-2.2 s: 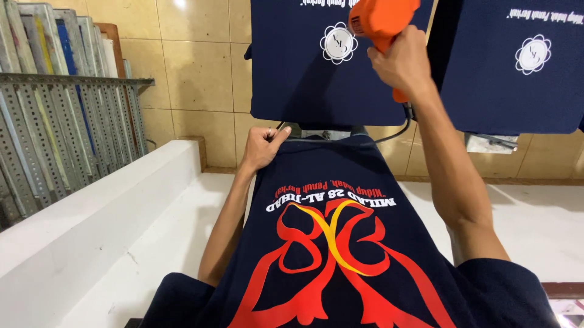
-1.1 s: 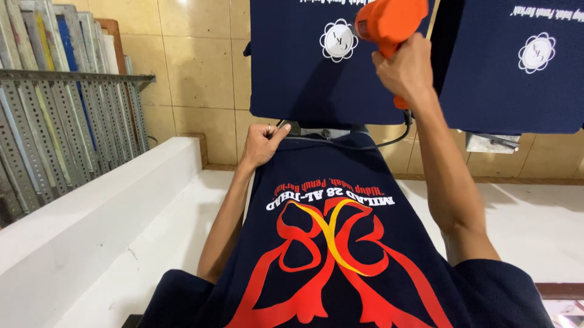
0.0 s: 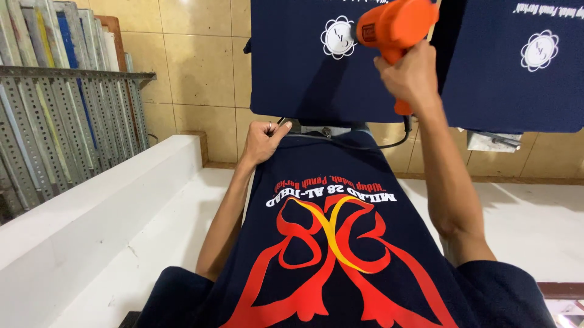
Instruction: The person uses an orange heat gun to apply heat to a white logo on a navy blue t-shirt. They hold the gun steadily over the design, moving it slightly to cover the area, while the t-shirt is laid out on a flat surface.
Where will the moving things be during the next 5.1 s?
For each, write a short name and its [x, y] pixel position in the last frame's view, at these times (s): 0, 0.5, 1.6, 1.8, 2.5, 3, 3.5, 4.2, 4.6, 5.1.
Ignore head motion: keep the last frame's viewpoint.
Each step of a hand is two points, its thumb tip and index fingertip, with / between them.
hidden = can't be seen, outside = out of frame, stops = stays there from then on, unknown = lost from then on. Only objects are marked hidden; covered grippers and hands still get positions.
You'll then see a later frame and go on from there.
orange heat gun with black cord: [395, 27] [397, 32] [382, 57] [379, 55] [369, 42] [367, 31] [369, 17] [392, 16] [396, 29] [396, 39]
right hand: [379, 59]/[386, 55] [379, 62]/[395, 64] [372, 83]/[382, 85] [370, 82]/[379, 84] [356, 69]/[370, 72] [355, 59]/[367, 63] [355, 48]/[366, 51] [372, 46]/[387, 50] [375, 59]/[389, 54] [377, 69]/[388, 71]

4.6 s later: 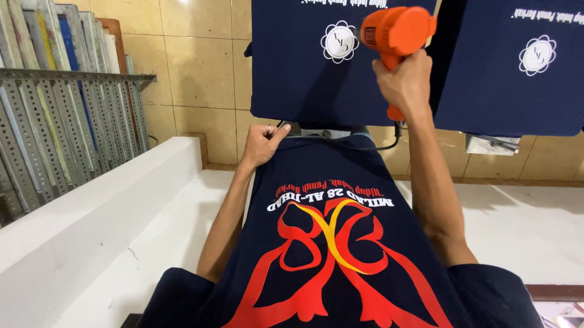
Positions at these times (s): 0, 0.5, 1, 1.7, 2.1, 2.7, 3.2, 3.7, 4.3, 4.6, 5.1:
orange heat gun with black cord: [397, 33] [398, 43] [377, 62] [371, 32] [374, 20] [386, 56] [384, 27] [355, 2] outside outside outside
right hand: [376, 62]/[390, 58] [378, 72]/[389, 74] [367, 85]/[376, 91] [358, 63]/[366, 63] [358, 54]/[367, 54] [371, 83]/[380, 89] [367, 58]/[380, 60] [353, 27]/[363, 29] [353, 18]/[369, 21] [362, 20]/[379, 24] [384, 22]/[398, 25]

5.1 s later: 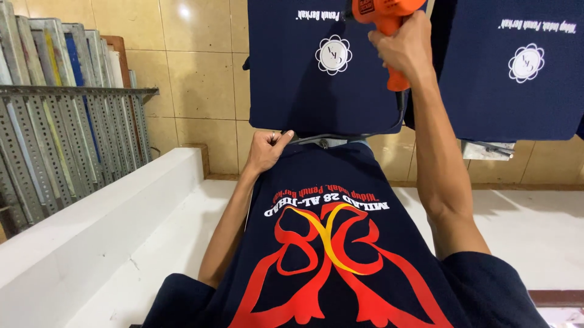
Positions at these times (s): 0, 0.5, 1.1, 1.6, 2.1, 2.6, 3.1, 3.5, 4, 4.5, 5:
orange heat gun with black cord: [387, 11] [406, 15] [405, 14] [362, 9] [330, 6] [397, 12] [456, 27] [583, 48] [556, 43] [556, 51] [561, 64]
left hand: [291, 133]/[269, 152] [293, 133]/[271, 152] [291, 133]/[269, 152] [283, 136]/[260, 154] [279, 138]/[257, 156] [280, 147]/[262, 167] [311, 157]/[298, 177] [411, 158]/[399, 171] [432, 161]/[411, 177] [433, 151]/[412, 166] [435, 153]/[415, 168]
right hand: [376, 34]/[390, 37] [394, 38]/[408, 41] [390, 39]/[399, 41] [354, 38]/[364, 40] [327, 33]/[337, 33] [379, 38]/[391, 39] [435, 57]/[446, 56] [547, 80]/[564, 77] [533, 73]/[542, 73] [530, 81]/[545, 85] [536, 92]/[549, 93]

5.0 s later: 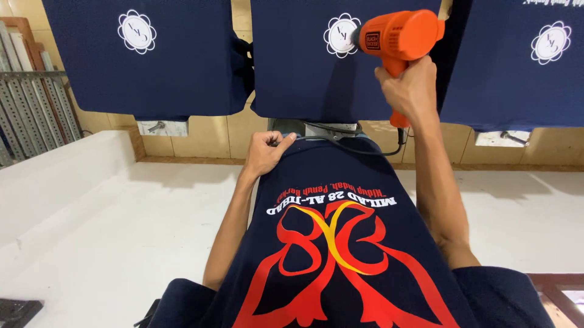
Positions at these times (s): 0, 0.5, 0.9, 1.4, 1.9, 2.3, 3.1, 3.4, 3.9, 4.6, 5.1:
orange heat gun with black cord: [399, 38] [387, 58] [375, 44] [372, 25] [372, 25] [373, 46] [397, 33] [394, 19] [398, 21] outside outside
right hand: [381, 71]/[392, 71] [376, 88]/[384, 94] [361, 74]/[375, 81] [362, 57]/[371, 60] [360, 60]/[368, 62] [364, 76]/[370, 78] [380, 66]/[392, 65] [376, 54]/[387, 56] [379, 56]/[389, 52] [359, 30]/[367, 24] [350, 16]/[362, 20]

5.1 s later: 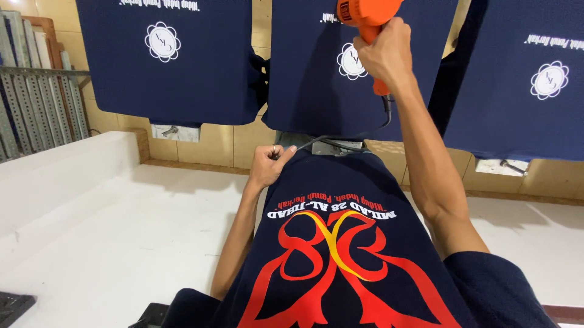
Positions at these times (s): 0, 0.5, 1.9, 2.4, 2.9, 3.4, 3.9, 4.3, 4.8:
orange heat gun with black cord: [369, 13] [393, 15] [442, 24] [411, 18] [370, 13] [379, 16] [433, 21] [444, 27] [575, 98]
left hand: [294, 148]/[271, 164] [300, 144]/[275, 159] [304, 143]/[278, 156] [298, 143]/[274, 158] [293, 143]/[271, 159] [293, 142]/[269, 157] [299, 145]/[275, 159] [302, 153]/[281, 169] [341, 185]/[328, 196]
right hand: [364, 41]/[374, 45] [382, 47]/[392, 48] [420, 54]/[430, 54] [390, 47]/[403, 52] [359, 46]/[364, 45] [367, 47]/[373, 49] [410, 51]/[426, 46] [422, 55]/[433, 58] [531, 108]/[544, 111]

